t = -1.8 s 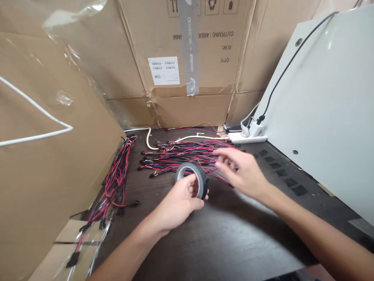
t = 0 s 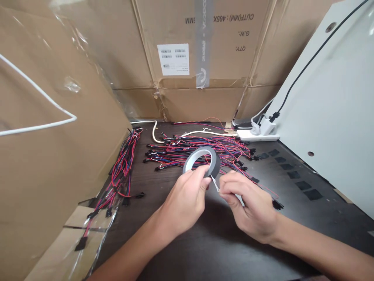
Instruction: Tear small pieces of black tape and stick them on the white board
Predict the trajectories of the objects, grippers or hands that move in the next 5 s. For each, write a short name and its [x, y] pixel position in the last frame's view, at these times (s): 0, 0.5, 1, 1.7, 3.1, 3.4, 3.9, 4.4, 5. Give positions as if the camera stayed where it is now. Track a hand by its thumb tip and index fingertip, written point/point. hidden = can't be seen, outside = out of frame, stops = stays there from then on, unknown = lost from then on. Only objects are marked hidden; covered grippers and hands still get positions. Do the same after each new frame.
roll of black tape: [202, 165] [196, 169] [192, 175] [193, 176] [195, 175] [196, 175] [196, 175] [196, 175] [204, 170]
small piece of black tape: hidden hidden hidden hidden [256, 123] [250, 142] [251, 146] [263, 146] hidden
left hand: [208, 180]/[213, 179] [206, 180]/[215, 172] [206, 183]/[214, 177] [205, 181]/[206, 182] [202, 177]/[199, 188] [203, 178]/[198, 190] [203, 179]/[197, 190] [203, 179]/[200, 188] [214, 185]/[218, 171]
right hand: [225, 192]/[222, 199] [226, 170]/[225, 170] [216, 183]/[211, 172] [215, 183]/[217, 191] [266, 144]/[259, 129] [267, 160]/[254, 141] [268, 160]/[254, 144] unknown

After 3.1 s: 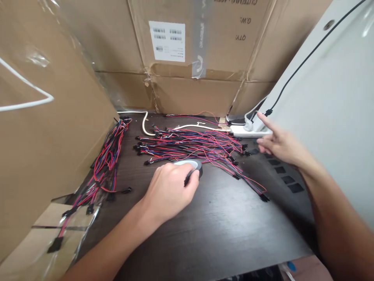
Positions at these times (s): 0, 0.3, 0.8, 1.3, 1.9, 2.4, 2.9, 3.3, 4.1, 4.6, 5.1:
roll of black tape: [188, 169] [188, 170] [189, 170] [188, 170] [197, 165] [203, 167] [189, 166] [186, 167] [190, 170] [191, 169] [193, 174]
small piece of black tape: [254, 116] [246, 137] [246, 141] [258, 142] hidden hidden hidden hidden hidden hidden hidden
left hand: [195, 172]/[190, 183] [195, 173]/[190, 185] [195, 174]/[189, 185] [196, 174]/[192, 183] [207, 180]/[211, 166] [211, 184]/[215, 178] [200, 177]/[208, 160] [198, 176]/[205, 162] [199, 174]/[199, 175] [199, 175]/[199, 187] [202, 182]/[193, 194]
right hand: [258, 141]/[252, 125] [258, 156]/[246, 137] [258, 156]/[246, 140] unknown

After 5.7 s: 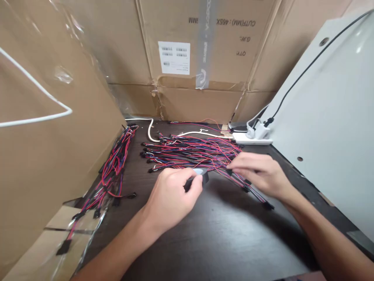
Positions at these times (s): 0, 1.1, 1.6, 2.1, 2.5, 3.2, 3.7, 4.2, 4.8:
roll of black tape: [195, 176] [196, 179] [198, 176] [202, 175] [204, 174] [193, 174] [187, 177] [191, 177] [182, 172]
small piece of black tape: [230, 171] [266, 156] hidden hidden hidden hidden hidden hidden hidden
left hand: [198, 175]/[196, 188] [199, 177]/[196, 190] [202, 179]/[202, 187] [211, 195]/[219, 175] [210, 194]/[212, 195] [202, 183]/[207, 166] [202, 185]/[209, 178] [201, 188]/[208, 176] [195, 178]/[190, 176]
right hand: [235, 170]/[227, 173] [267, 169]/[262, 156] [250, 159]/[246, 150] [221, 178]/[215, 173] [224, 174]/[223, 179] [222, 186]/[218, 189] [214, 184]/[214, 165] [214, 183]/[211, 187] [212, 232]/[203, 232]

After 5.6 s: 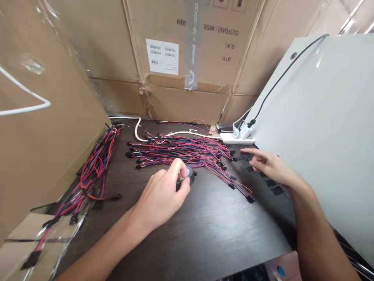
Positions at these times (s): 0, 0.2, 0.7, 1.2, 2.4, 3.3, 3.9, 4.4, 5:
roll of black tape: [182, 177] [183, 177] [183, 178] [183, 178] [178, 166] [182, 166] [180, 173] [176, 174] [176, 175]
left hand: [184, 178]/[181, 179] [184, 179]/[181, 180] [185, 180]/[183, 183] [186, 182]/[185, 184] [187, 177]/[181, 170] [191, 180]/[189, 168] [187, 176]/[190, 165] [188, 182]/[194, 173] [185, 176]/[184, 184]
right hand: [249, 162]/[241, 152] [249, 156]/[245, 157] [253, 167]/[248, 147] [253, 172]/[246, 155] [191, 174]/[187, 160] [205, 183]/[196, 187] [195, 179]/[197, 153] [194, 176]/[192, 169] [195, 177]/[195, 183]

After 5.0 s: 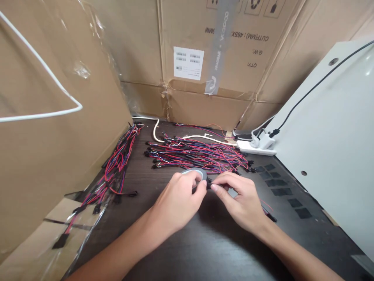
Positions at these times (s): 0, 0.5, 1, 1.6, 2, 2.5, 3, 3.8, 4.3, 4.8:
roll of black tape: [194, 179] [187, 173] [196, 178] [197, 177] [196, 177] [195, 178] stops
small piece of black tape: hidden [202, 263] hidden [318, 193] [303, 194] [302, 193] [304, 201] stops
left hand: [202, 181]/[200, 190] [198, 177]/[190, 191] [203, 181]/[192, 194] stops
right hand: [214, 184]/[214, 190] [208, 245]/[199, 254] [253, 192]/[242, 170] [287, 196]/[277, 184] [282, 197]/[274, 188] [286, 196]/[282, 186] [284, 196]/[271, 185] [284, 198]/[276, 188] [284, 198]/[279, 191] [285, 195]/[289, 191]

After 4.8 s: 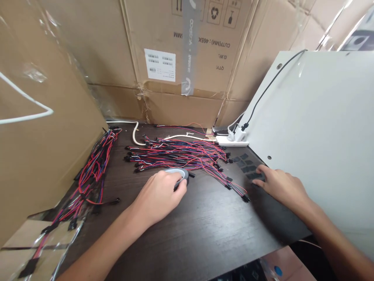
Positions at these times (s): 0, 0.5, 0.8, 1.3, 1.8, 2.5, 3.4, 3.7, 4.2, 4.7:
roll of black tape: [176, 178] [180, 169] [179, 169] [186, 169] [180, 167] [174, 173] [178, 177] [177, 177] [177, 177] [182, 179]
left hand: [184, 179]/[176, 191] [188, 184]/[190, 170] [189, 185]/[192, 167] [186, 186]/[193, 171] [181, 177]/[185, 172] [178, 175]/[186, 171] [181, 182]/[188, 171] [184, 181]/[189, 176] [185, 182]/[191, 178] [182, 185]/[185, 183]
right hand: [256, 179]/[259, 175] [191, 167]/[187, 157] [193, 170]/[189, 167] [200, 168]/[201, 173] [195, 180]/[197, 187] [194, 179]/[195, 151] [193, 177]/[190, 174] [193, 181]/[189, 177] [191, 181]/[193, 186] [193, 177]/[195, 183]

